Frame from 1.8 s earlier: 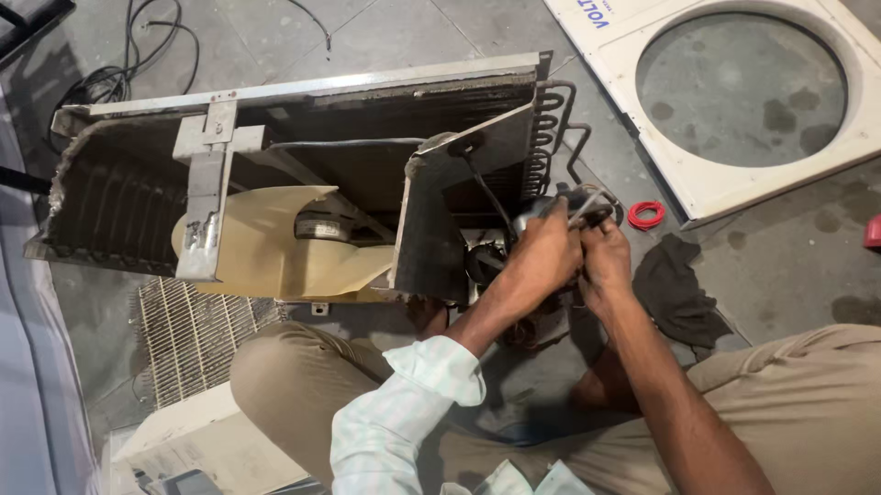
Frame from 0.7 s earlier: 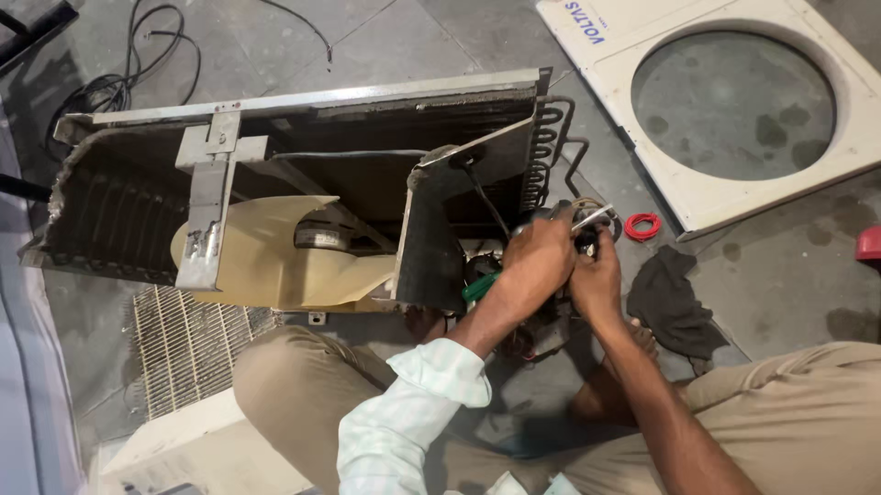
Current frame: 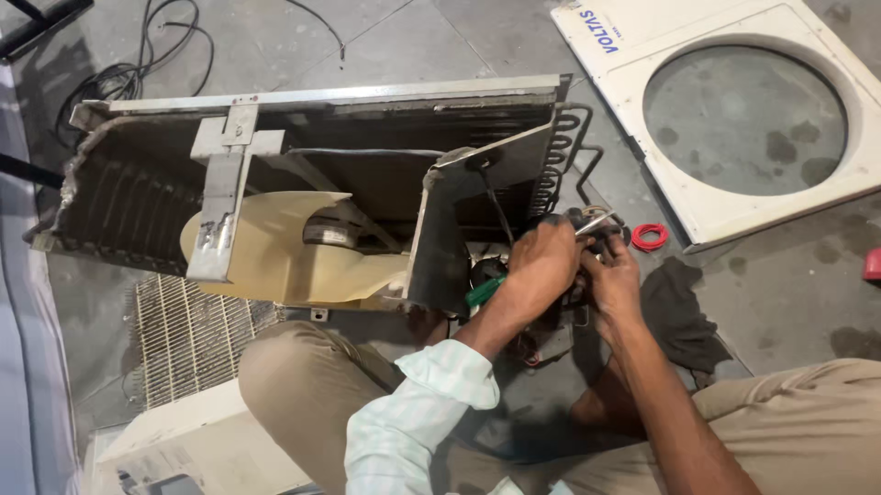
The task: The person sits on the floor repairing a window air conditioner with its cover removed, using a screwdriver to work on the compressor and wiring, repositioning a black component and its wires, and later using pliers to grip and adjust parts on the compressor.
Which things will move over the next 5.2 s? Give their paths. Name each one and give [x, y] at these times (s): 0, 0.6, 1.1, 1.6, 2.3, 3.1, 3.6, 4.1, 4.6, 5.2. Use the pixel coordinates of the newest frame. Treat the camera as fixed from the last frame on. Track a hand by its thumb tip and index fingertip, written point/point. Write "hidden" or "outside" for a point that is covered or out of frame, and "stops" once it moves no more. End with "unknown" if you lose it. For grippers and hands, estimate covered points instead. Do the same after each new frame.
green-handled screwdriver: [540, 258] [540, 261] [545, 261] [546, 261] [550, 256] [538, 263] [519, 255] [512, 263] [523, 264] [523, 264]
left hand: [584, 241]/[565, 241] [574, 257]/[562, 240] [582, 247]/[568, 241] [582, 245]/[572, 246] [581, 243]/[575, 246] [571, 242]/[559, 229] [568, 249]/[549, 244] [557, 256]/[545, 239] [557, 264]/[549, 203] [558, 253]/[559, 220]
right hand: [579, 253]/[587, 229] [584, 251]/[591, 227] [599, 241]/[606, 233] [601, 243]/[602, 223] [609, 240]/[595, 207] [606, 249]/[602, 240] [588, 255]/[588, 227] [594, 265]/[588, 229] [587, 264]/[584, 224] [566, 253]/[584, 215]

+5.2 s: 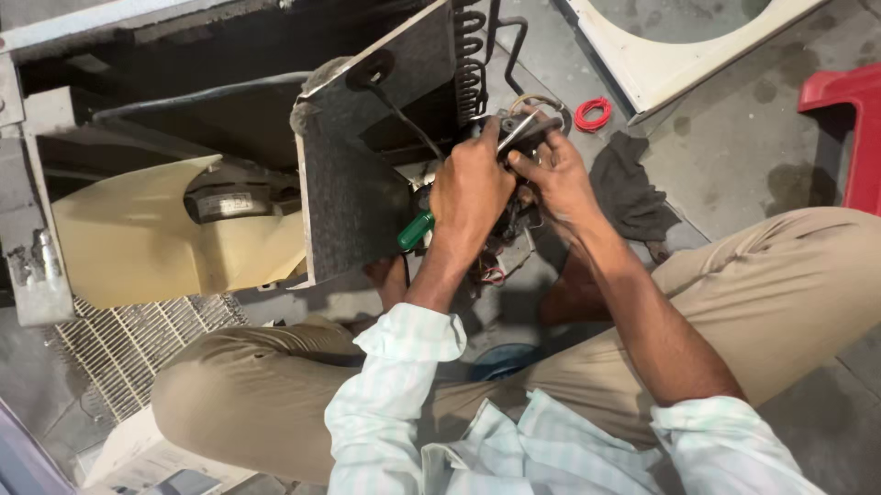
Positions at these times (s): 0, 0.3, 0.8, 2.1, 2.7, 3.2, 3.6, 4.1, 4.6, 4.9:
black plastic terminal cover: [518, 143] [519, 142] [518, 141] [525, 125] [534, 134] [536, 142] [531, 138] [532, 139] [547, 140] [544, 152]
left hand: [501, 161]/[494, 122] [493, 164]/[494, 118] [515, 165]/[511, 128] [516, 159]/[499, 113] [504, 149]/[504, 122] [507, 150]/[507, 124] [502, 152]/[499, 118] [503, 152]/[507, 115] [502, 153]/[504, 124] [508, 155]/[510, 131]
right hand: [509, 158]/[522, 108] [509, 159]/[521, 112] [517, 159]/[525, 110] [535, 139]/[536, 127] [531, 148]/[545, 128] [529, 148]/[553, 122] [530, 147]/[535, 125] [530, 151]/[541, 130] [553, 151]/[566, 125] [536, 175]/[566, 131]

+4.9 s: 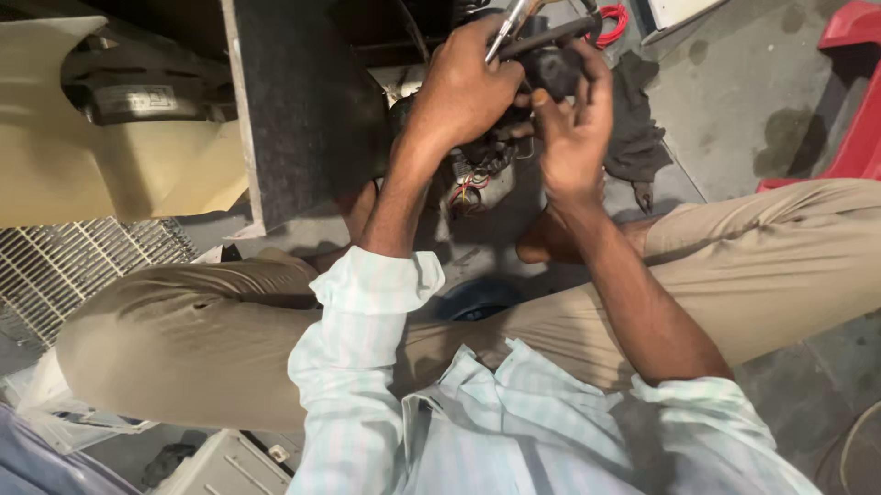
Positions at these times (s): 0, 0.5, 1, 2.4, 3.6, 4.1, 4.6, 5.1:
black plastic terminal cover: [551, 69] [540, 60] [536, 57] [552, 47] [544, 38] [542, 27] [530, 33] [526, 47]
left hand: [508, 69]/[512, 37] [525, 38]/[520, 36] [505, 28]/[499, 40] [494, 27]/[495, 12] [504, 34]/[513, 20] [506, 30]/[511, 17] [500, 18]/[496, 28] [525, 16]/[504, 48]
right hand: [537, 98]/[580, 44] [519, 81]/[558, 22] [514, 72]/[558, 10] [549, 71]/[569, 36] [548, 57]/[561, 17] [540, 59]/[557, 7] [519, 67]/[539, 9] [502, 74]/[529, 11]

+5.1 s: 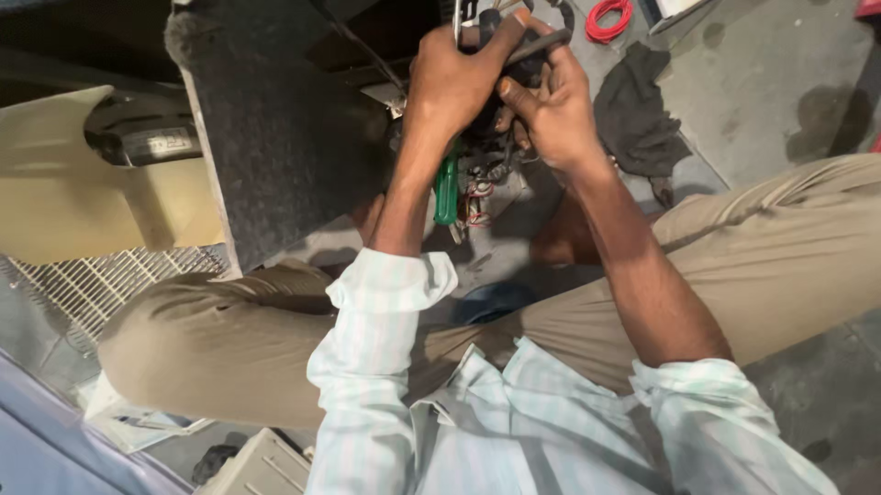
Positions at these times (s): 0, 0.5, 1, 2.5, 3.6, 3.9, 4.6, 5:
green-handled screwdriver: [452, 102] [456, 101] [457, 103] [470, 103] [460, 108] [457, 109] [454, 130] [451, 141]
black plastic terminal cover: [518, 55] [519, 59] [518, 57] [535, 57] [520, 53] [516, 58] [507, 75] [503, 87]
left hand: [511, 26]/[497, 57] [510, 24]/[511, 52] [505, 24]/[514, 48] [514, 10]/[510, 51] [500, 19]/[512, 62] [491, 28]/[495, 70] [475, 53]/[485, 92] [465, 63]/[480, 111]
right hand: [496, 84]/[520, 18] [496, 87]/[516, 19] [499, 96]/[527, 28] [509, 79]/[537, 42] [508, 93]/[530, 19] [504, 91]/[531, 7] [505, 105]/[521, 23] [498, 122]/[511, 55]

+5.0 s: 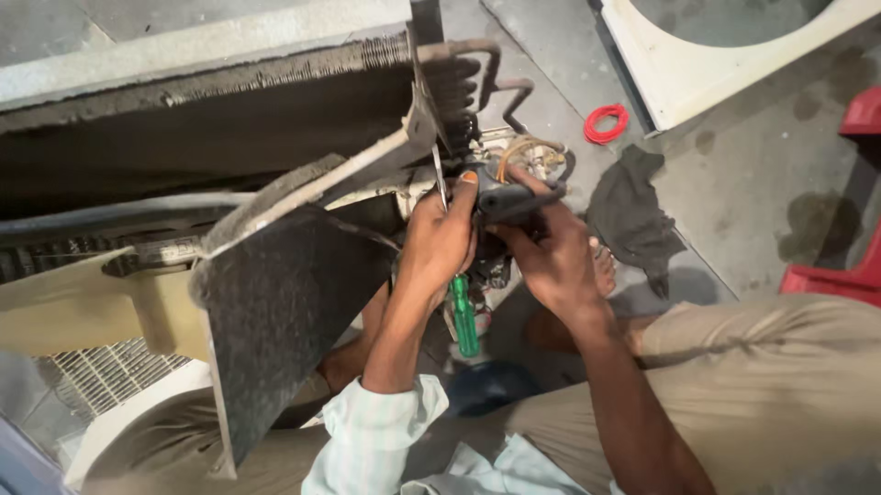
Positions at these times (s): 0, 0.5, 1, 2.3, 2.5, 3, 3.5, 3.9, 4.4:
green-handled screwdriver: [452, 247] [463, 267] [462, 265] [480, 211] [480, 206] [477, 210] stops
black plastic terminal cover: [504, 201] [513, 207] [513, 207] [525, 173] [530, 170] [527, 168] stops
left hand: [468, 179]/[481, 221] [484, 194]/[489, 196] [484, 193]/[497, 210] [509, 142]/[518, 152] [509, 141]/[522, 151] [515, 155]/[525, 156] [513, 161]/[511, 177] [497, 142]/[502, 167] [498, 145]/[510, 164]
right hand: [498, 231]/[512, 172] [513, 245]/[522, 186] [506, 240]/[531, 175] [516, 199]/[535, 163] [518, 199]/[539, 174] [525, 196]/[538, 171] [533, 196]/[536, 147] [524, 199]/[538, 149] [525, 193]/[537, 148]

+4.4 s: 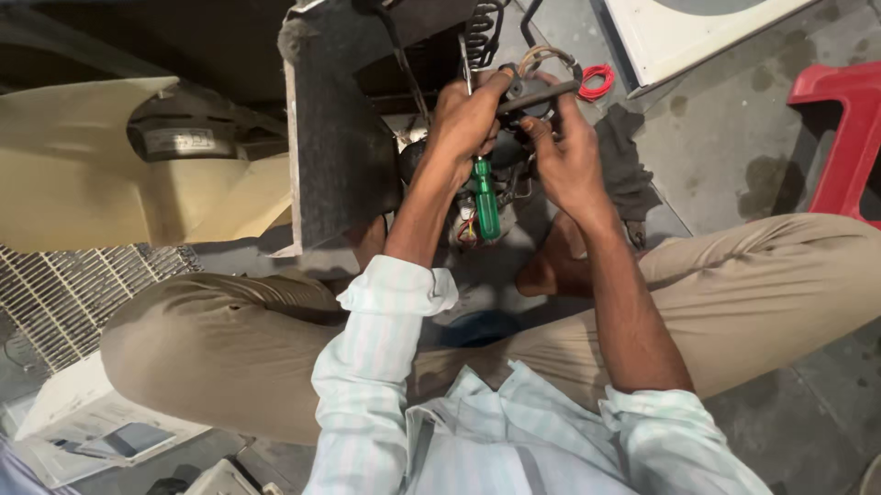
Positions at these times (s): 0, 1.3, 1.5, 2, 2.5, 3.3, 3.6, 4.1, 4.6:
black plastic terminal cover: [526, 96] [524, 95] [523, 94] [528, 93] [524, 93] [535, 90] [532, 94] [528, 91] [539, 83]
left hand: [506, 72]/[515, 93] [492, 71]/[502, 95] [495, 68]/[501, 100] [500, 71]/[513, 70] [483, 58]/[488, 102] [512, 61]/[527, 87] [506, 73]/[515, 79] [502, 75]/[520, 67] [487, 54]/[505, 64]
right hand: [528, 119]/[542, 72] [518, 122]/[545, 76] [511, 117]/[534, 73] [510, 112]/[535, 74] [512, 112]/[544, 78] [522, 110]/[550, 63] [521, 110]/[545, 60] [522, 98]/[558, 54] [544, 87]/[547, 78]

